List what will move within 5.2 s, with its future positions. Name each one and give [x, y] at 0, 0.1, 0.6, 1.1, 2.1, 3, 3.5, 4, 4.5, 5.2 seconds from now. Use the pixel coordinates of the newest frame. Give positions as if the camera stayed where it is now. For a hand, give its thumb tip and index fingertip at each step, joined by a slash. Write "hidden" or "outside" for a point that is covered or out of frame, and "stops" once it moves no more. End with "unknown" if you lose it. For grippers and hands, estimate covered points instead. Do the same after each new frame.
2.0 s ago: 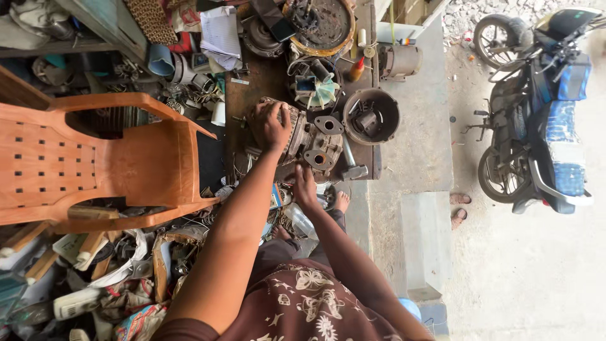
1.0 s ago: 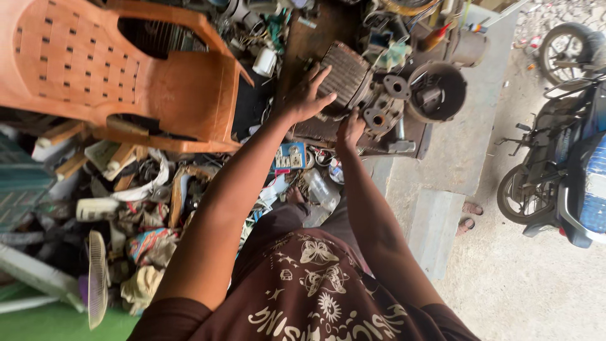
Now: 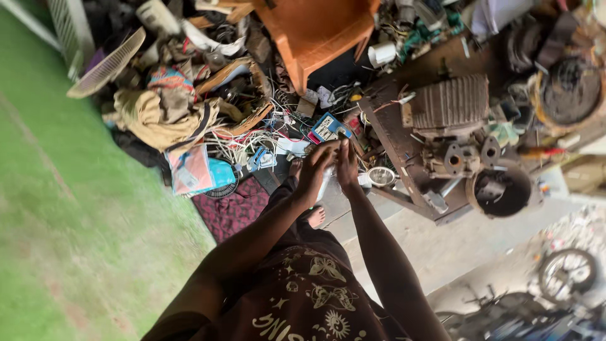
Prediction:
L-shaped metal socket wrench: hidden hidden hidden hidden hidden hidden [420, 153] [397, 163] [403, 156] [403, 155]
left hand: [330, 154]/[333, 142] [322, 158]/[319, 141] [282, 157]/[261, 142] [267, 144]/[261, 138] [282, 157]/[277, 152] [315, 196]/[317, 187] [411, 147]/[416, 143] [381, 172]/[392, 179] [418, 132]/[456, 120] [415, 140]/[472, 124]
right hand: [343, 142]/[340, 134] [330, 142]/[325, 135] [280, 135]/[283, 132] [246, 100]/[250, 100] [245, 101]/[244, 92] [363, 159]/[362, 154] [408, 173]/[417, 164] [399, 166]/[397, 159] [408, 154]/[405, 144] [406, 152]/[396, 154]

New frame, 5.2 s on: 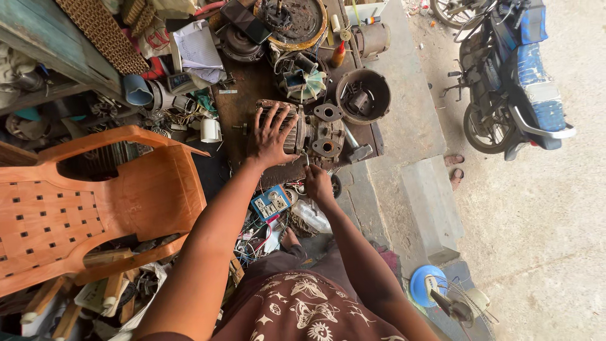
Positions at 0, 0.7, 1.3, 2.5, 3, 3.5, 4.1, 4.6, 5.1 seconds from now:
L-shaped metal socket wrench: [309, 169] [316, 151] [323, 166] [306, 183] [302, 185] [301, 185] [311, 184] [320, 122] [319, 177]
right hand: [306, 166]/[306, 172] [317, 145]/[311, 147] [320, 164]/[316, 164] [297, 194]/[298, 181] [288, 199]/[291, 181] [291, 197]/[293, 185] [306, 181]/[306, 184] [314, 110]/[316, 127] [311, 172]/[314, 177]

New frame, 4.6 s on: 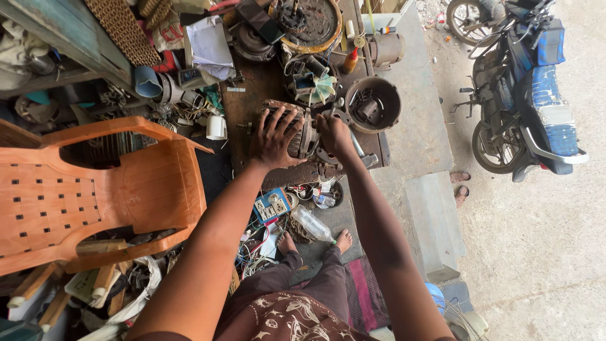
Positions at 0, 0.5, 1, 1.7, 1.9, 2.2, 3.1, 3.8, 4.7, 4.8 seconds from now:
L-shaped metal socket wrench: [327, 128] [321, 184] [316, 190] [338, 153] [320, 185] [318, 187] [327, 173] [331, 139] [332, 176] [323, 181]
right hand: [322, 115]/[323, 132] [314, 178]/[316, 183] [310, 190]/[310, 186] [330, 144]/[328, 149] [313, 177]/[314, 180] [312, 183]/[311, 182] [318, 167]/[319, 170] [330, 122]/[330, 133] [323, 164]/[325, 168] [316, 174]/[317, 177]

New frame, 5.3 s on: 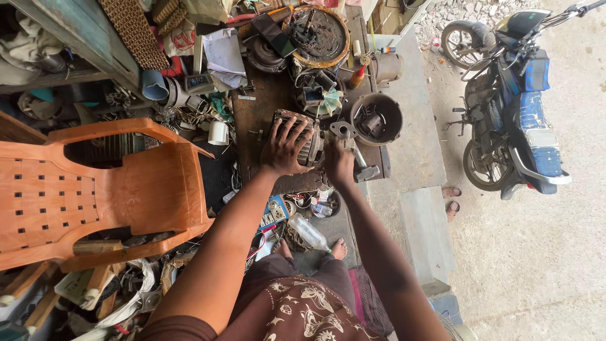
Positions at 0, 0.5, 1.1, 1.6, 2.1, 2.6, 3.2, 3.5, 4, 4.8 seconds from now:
L-shaped metal socket wrench: [338, 146] [335, 172] [320, 192] [336, 158] [333, 178] [332, 171] [339, 165] [330, 164] [339, 143] [329, 181]
right hand: [328, 146]/[327, 151] [327, 166]/[328, 170] [314, 190]/[315, 187] [325, 155]/[326, 154] [323, 172]/[324, 173] [323, 167]/[323, 170] [329, 164]/[329, 166] [321, 166]/[321, 167] [330, 137]/[333, 141] [322, 177]/[323, 176]

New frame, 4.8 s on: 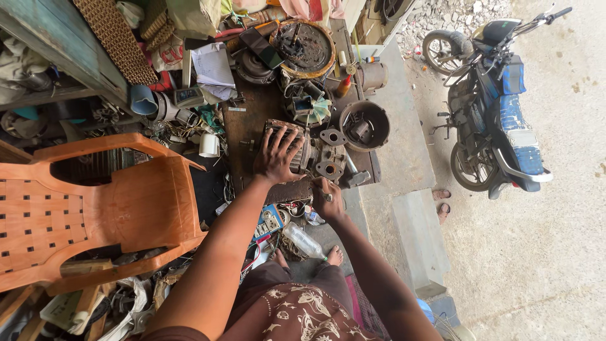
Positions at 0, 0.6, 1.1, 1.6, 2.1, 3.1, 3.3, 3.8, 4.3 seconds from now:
rusty ribbed electric pump motor: [304, 152] [302, 152] [303, 153] [304, 153] [303, 155] [294, 157] [297, 158] [300, 168] [305, 177]
L-shaped metal socket wrench: [320, 188] [339, 162] [314, 202] [317, 197] [333, 194] [329, 138] [330, 140] [344, 160] [335, 185]
left hand: [304, 177]/[302, 137] [303, 176]/[301, 138] [307, 181]/[301, 138] [307, 179]/[302, 138] [309, 175]/[298, 140] [291, 161]/[284, 137] [290, 160]/[285, 145] [284, 195]/[308, 174] [332, 154]/[352, 143]
right hand: [313, 184]/[314, 183] [326, 162]/[326, 163] [309, 201]/[310, 196] [312, 194]/[314, 193] [323, 186]/[325, 191] [321, 136]/[324, 131] [321, 143]/[329, 136] [338, 151]/[346, 151] [346, 170]/[352, 165]

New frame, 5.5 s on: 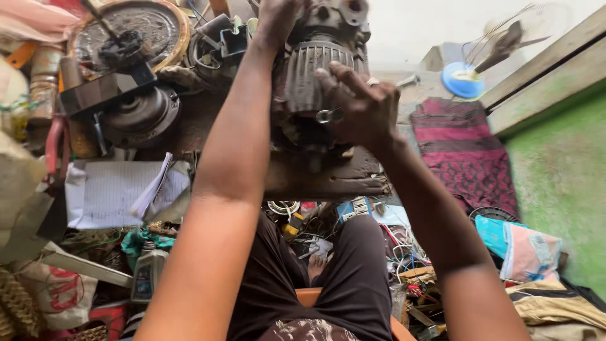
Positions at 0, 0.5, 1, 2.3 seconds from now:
rusty ribbed electric pump motor: [318, 62] [321, 88] [326, 85] [300, 90]
L-shaped metal socket wrench: [367, 100] [418, 73] [386, 154] [382, 223]
right hand: [322, 105]/[324, 73] [368, 82]/[364, 58] [341, 113]/[365, 96] [401, 209]/[375, 209]

